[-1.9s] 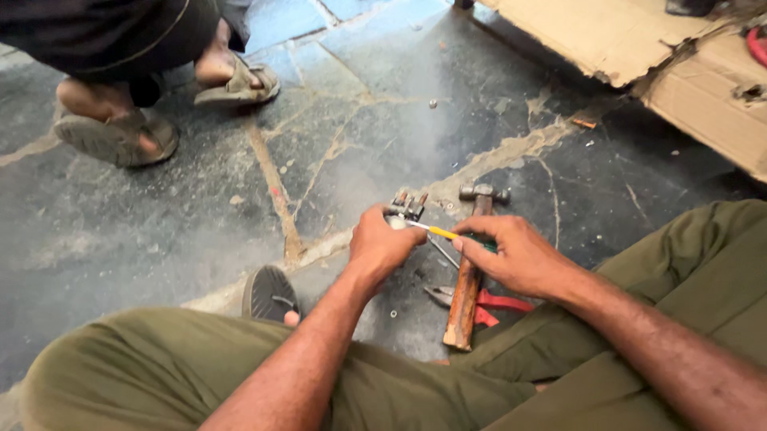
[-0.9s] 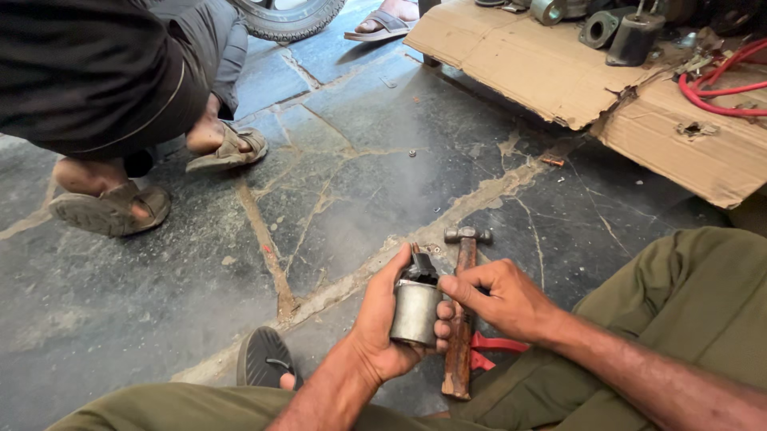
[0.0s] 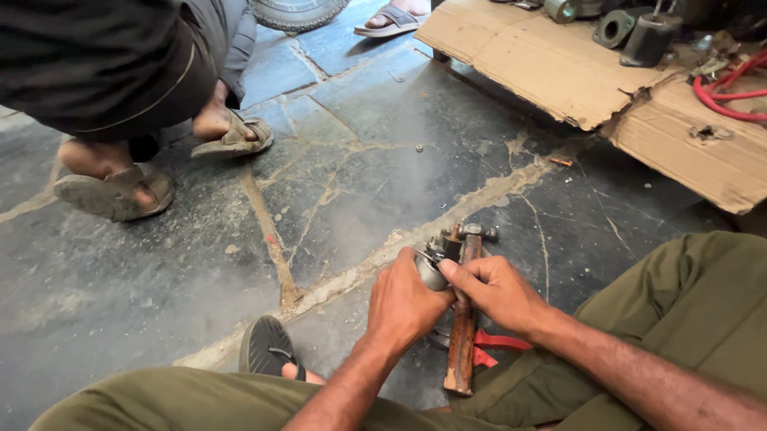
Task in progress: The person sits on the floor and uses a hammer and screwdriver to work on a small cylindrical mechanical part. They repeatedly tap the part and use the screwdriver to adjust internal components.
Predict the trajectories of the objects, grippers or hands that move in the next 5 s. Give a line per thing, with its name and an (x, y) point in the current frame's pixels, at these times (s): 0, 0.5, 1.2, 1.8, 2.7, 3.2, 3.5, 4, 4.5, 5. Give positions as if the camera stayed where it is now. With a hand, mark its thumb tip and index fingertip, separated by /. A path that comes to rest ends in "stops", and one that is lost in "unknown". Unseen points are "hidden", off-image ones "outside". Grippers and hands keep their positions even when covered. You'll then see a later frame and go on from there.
green and yellow screwdriver: (436, 262) (450, 274) (472, 242) (450, 262) (441, 279) (438, 276) (440, 284) (438, 280) (454, 243) (475, 248)
silver metal cylinder housing: (430, 273) (435, 284) (456, 333) (417, 295) (389, 289) (408, 302) (394, 295) (409, 298) (438, 328) (440, 306)
black cap with copper terminals: (445, 249) (447, 254) (467, 285) (434, 271) (381, 251) (402, 267) (388, 262) (416, 261) (443, 273) (451, 281)
left hand: (453, 284)/(422, 267) (468, 306)/(464, 305) (490, 322)/(483, 344) (453, 309)/(435, 313) (390, 244)/(393, 274) (415, 253)/(410, 288) (398, 254)/(384, 274) (411, 249)/(420, 291) (452, 297)/(465, 305) (480, 326)/(469, 307)
right hand: (446, 265)/(460, 302) (452, 271)/(469, 274) (482, 215)/(452, 254) (438, 283)/(437, 270) (443, 287)/(440, 277) (439, 285)/(447, 286) (440, 291)/(450, 292) (443, 288)/(455, 295) (463, 246)/(456, 275) (448, 263)/(447, 253)

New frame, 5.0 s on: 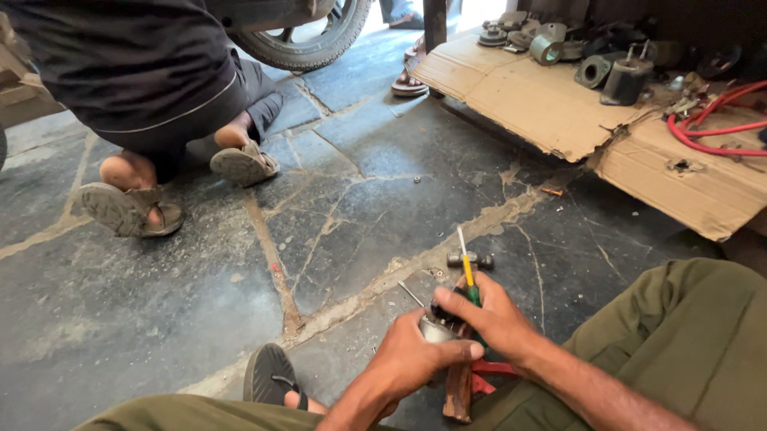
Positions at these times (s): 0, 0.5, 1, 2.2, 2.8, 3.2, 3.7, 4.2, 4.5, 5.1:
green and yellow screwdriver: (469, 278) (465, 286) hidden (422, 367) stops
silver metal cylinder housing: (436, 334) (426, 351) (419, 361) (420, 346) (411, 319) (405, 340) (412, 344) (417, 334) (410, 334) (414, 344)
black cap with copper terminals: (447, 310) (437, 307) (435, 306) (438, 303) (450, 323) (441, 309) (449, 324) (461, 324) (449, 323) (454, 317)
left hand: (475, 353)/(464, 335) (443, 308)/(442, 330) (429, 307)/(432, 327) (426, 314)/(427, 327) (433, 311)/(419, 312) (416, 306)/(416, 310) (422, 309)/(422, 284) (433, 319)/(431, 285) (425, 312)/(421, 284) (425, 315)/(418, 285)
right hand: (443, 292)/(442, 283) (438, 292)/(461, 297) (331, 117)/(345, 74) (439, 319)/(428, 285) (444, 301)/(442, 314) (437, 348)/(436, 287) (455, 315)/(445, 321) (458, 290)/(461, 339) (454, 293)/(442, 312) (453, 291)/(455, 337)

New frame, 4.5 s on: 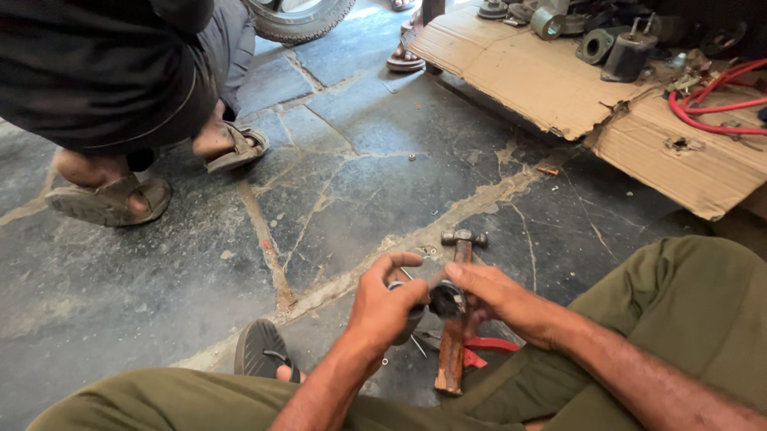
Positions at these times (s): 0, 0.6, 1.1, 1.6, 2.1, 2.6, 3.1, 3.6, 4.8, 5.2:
silver metal cylinder housing: (406, 311) (410, 322) (407, 318) (403, 316) (407, 323) (403, 322) (408, 325) (411, 319) (416, 327) (414, 327)
black cap with copper terminals: (447, 300) (451, 295) (443, 293) (440, 296) (442, 291) (433, 281) (439, 287) (443, 296) (444, 300) (438, 303)
left hand: (423, 290)/(419, 261) (423, 292)/(416, 262) (418, 286)/(412, 259) (417, 282)/(408, 258) (419, 287)/(415, 263) (410, 279)/(415, 278) (415, 284)/(418, 274) (423, 286)/(411, 263) (424, 293)/(414, 273) (418, 286)/(411, 272)
right hand: (453, 271)/(440, 290) (452, 269)/(452, 315) (448, 296)/(434, 276) (449, 294)/(436, 289) (441, 233)/(442, 285) (418, 78)/(408, 7) (446, 303)/(435, 272) (447, 275)/(438, 280) (451, 284)/(447, 303) (438, 308)/(429, 279)

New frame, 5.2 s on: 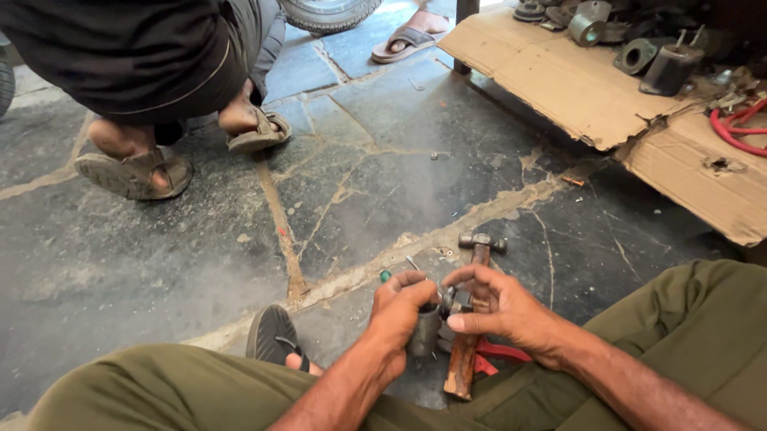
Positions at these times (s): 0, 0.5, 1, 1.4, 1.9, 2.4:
silver metal cylinder housing: (424, 329) (417, 324) (421, 317) (415, 315) (420, 288) (431, 303)
black cap with copper terminals: (453, 308) (449, 306) (461, 301) (465, 301) (503, 244) (503, 244)
left hand: (431, 288)/(425, 274) (426, 286)/(420, 275) (437, 290)/(423, 266) (419, 277)/(421, 274) (416, 263)/(424, 261) (459, 303)/(436, 275)
right hand: (453, 313)/(444, 283) (454, 304)/(446, 298) (468, 274)/(461, 312) (466, 277)/(461, 313) (462, 288)/(451, 282) (441, 335)/(430, 310)

